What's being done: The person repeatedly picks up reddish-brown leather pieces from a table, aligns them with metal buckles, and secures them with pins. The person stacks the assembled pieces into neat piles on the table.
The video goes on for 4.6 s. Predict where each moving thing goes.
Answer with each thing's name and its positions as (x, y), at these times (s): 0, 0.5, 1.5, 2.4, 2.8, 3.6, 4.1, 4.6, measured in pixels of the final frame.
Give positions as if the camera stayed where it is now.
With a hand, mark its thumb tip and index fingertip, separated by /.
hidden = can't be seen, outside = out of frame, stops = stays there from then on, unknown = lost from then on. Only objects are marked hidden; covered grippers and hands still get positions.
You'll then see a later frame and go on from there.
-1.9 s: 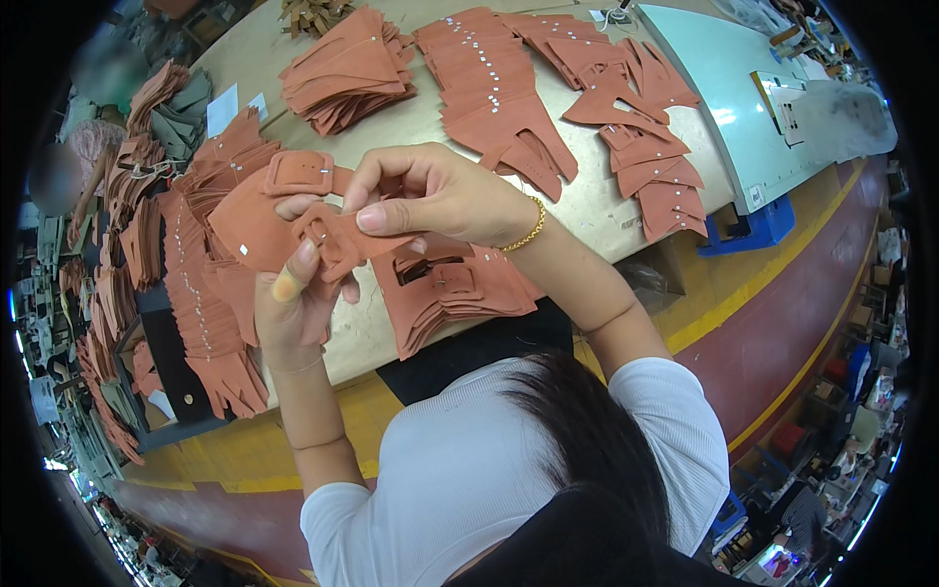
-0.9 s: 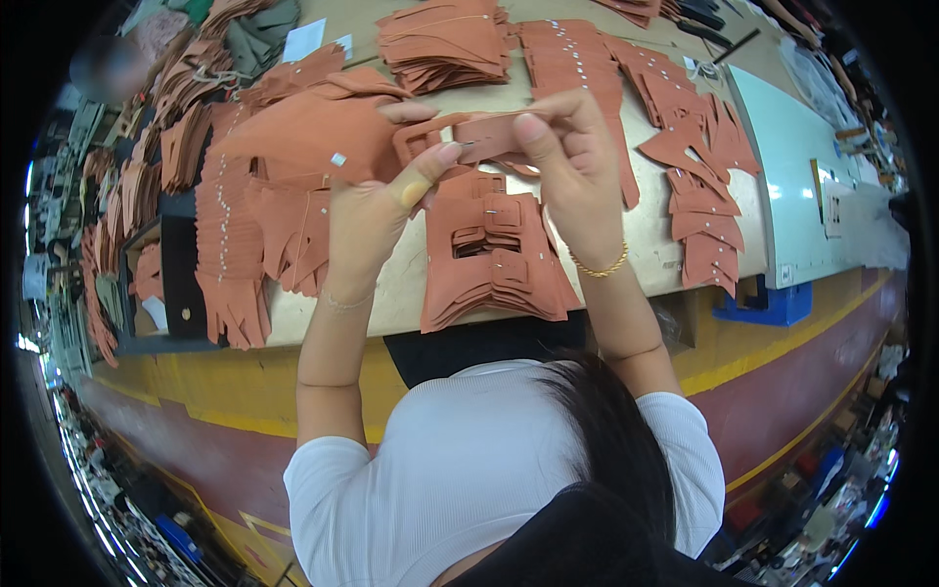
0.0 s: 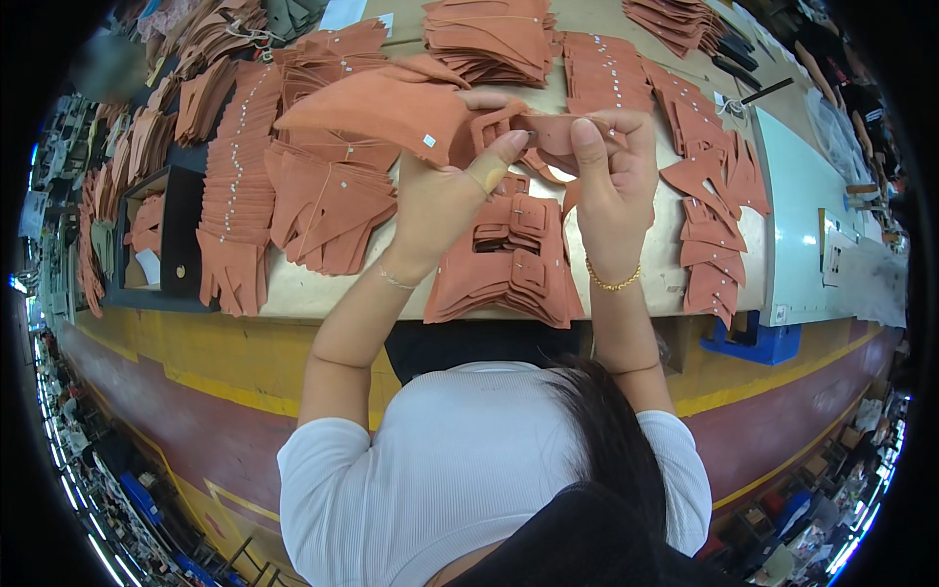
reddish-brown leather piece with buckles: (403, 112) (461, 121) (412, 154) (426, 185) (436, 180) (519, 154) (523, 207) (503, 237)
left hand: (522, 147)/(509, 114) (481, 150)/(470, 103) (469, 225)/(513, 193) (531, 243)/(553, 201) (537, 249)/(548, 233) (555, 262)/(553, 198) (460, 208)/(504, 140) (470, 205)/(469, 189)
right hand: (579, 125)/(583, 125) (545, 141)/(549, 110) (547, 235)/(549, 156) (598, 216)/(581, 185) (584, 229)/(584, 202) (580, 135)/(554, 137) (583, 149)/(593, 95) (563, 225)/(575, 218)

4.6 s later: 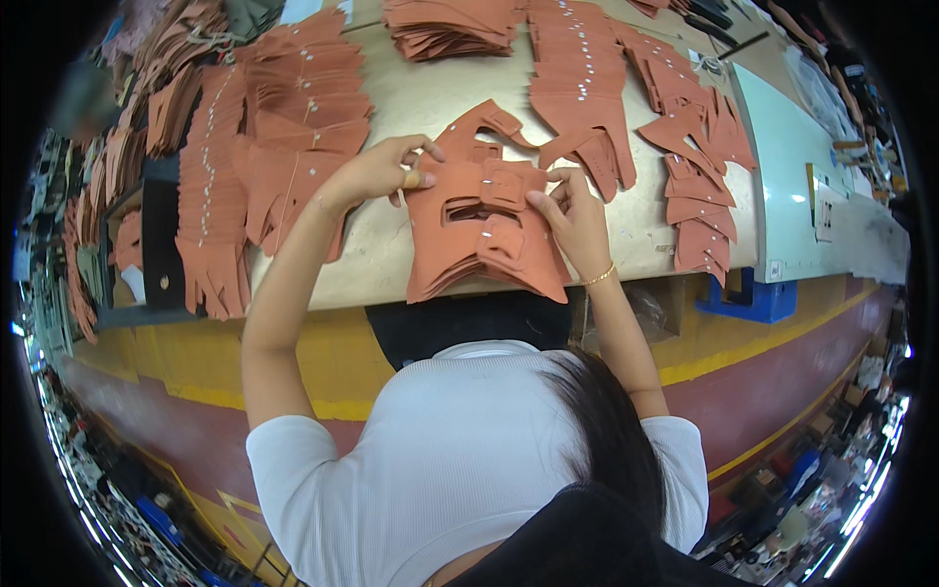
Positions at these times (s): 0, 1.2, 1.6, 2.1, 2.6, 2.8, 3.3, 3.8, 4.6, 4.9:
reddish-brown leather piece with buckles: (477, 205) (420, 102) (450, 194) (458, 192) stops
reddish-brown leather piece with two straps: (477, 129) (462, 29) (524, 218) (500, 236) stops
slotted reddish-brown leather panel: hidden hidden hidden hidden hidden hidden (578, 86) (682, 16) (667, 163) (664, 163)
left hand: (440, 177)/(439, 161) (328, 99)/(372, 59) (439, 200)/(434, 176) (410, 165)/(401, 141) (545, 90)/(540, 70) (571, 96)/(570, 72) (577, 88)/(575, 70) (568, 77)/(574, 71) (561, 82)/(570, 54) (546, 98)/(552, 67)
right hand: (540, 189)/(553, 181) outside (567, 241)/(556, 217) (611, 183)/(609, 167) (601, 74)/(600, 68) (587, 71)/(589, 68) (593, 71)/(588, 65) (715, 5)/outside (670, 124)/(667, 121) (666, 128)/(660, 124)

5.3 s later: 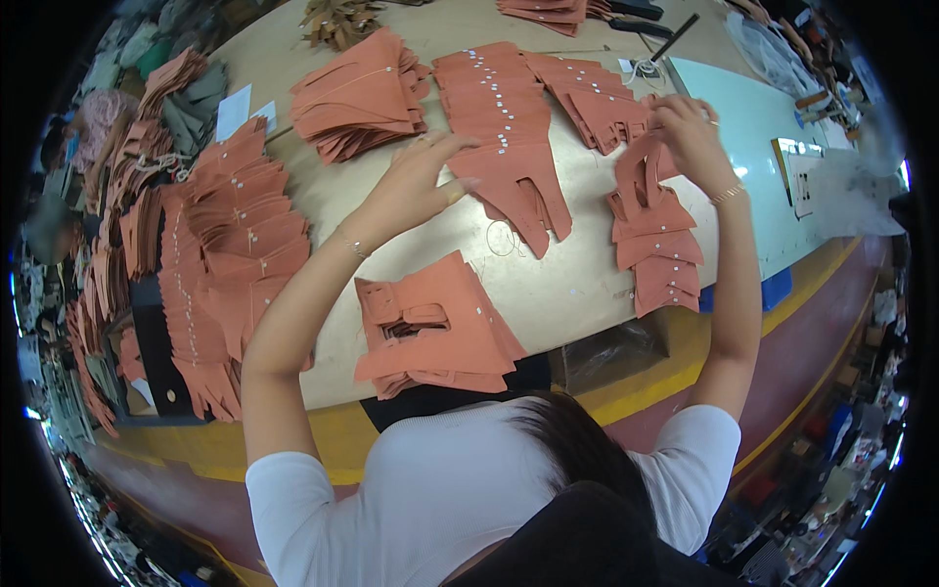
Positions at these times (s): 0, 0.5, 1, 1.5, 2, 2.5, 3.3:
reddish-brown leather piece with buckles: (384, 311) (384, 311) (384, 311) (384, 311) (384, 311) (384, 311) (414, 270)
reddish-brown leather piece with two straps: (462, 323) (462, 323) (462, 323) (462, 323) (462, 323) (462, 323) (438, 333)
slotted reddish-brown leather panel: (646, 164) (374, 200) (233, 385) (232, 369) (220, 379) stops
slotted reddish-brown leather panel: (643, 176) (301, 301) (238, 394) (237, 376) (223, 388) stops
stack of buckled leather pieces: (437, 338) (437, 338) (437, 338) (437, 338) (437, 338) (437, 338) (416, 307)
left hand: (475, 191)/(473, 144) (313, 290)/(290, 236) (206, 394)/(204, 383) (202, 373)/(200, 369) (184, 382)/(177, 378) (431, 416)/(449, 381) (372, 318)/(381, 295)
right hand: (664, 130)/(655, 124) (359, 197)/(327, 203) (241, 394)/(224, 394) (291, 344)/(284, 336) (371, 262)/(371, 247) (429, 232)/(415, 214) (440, 246)/(443, 263)

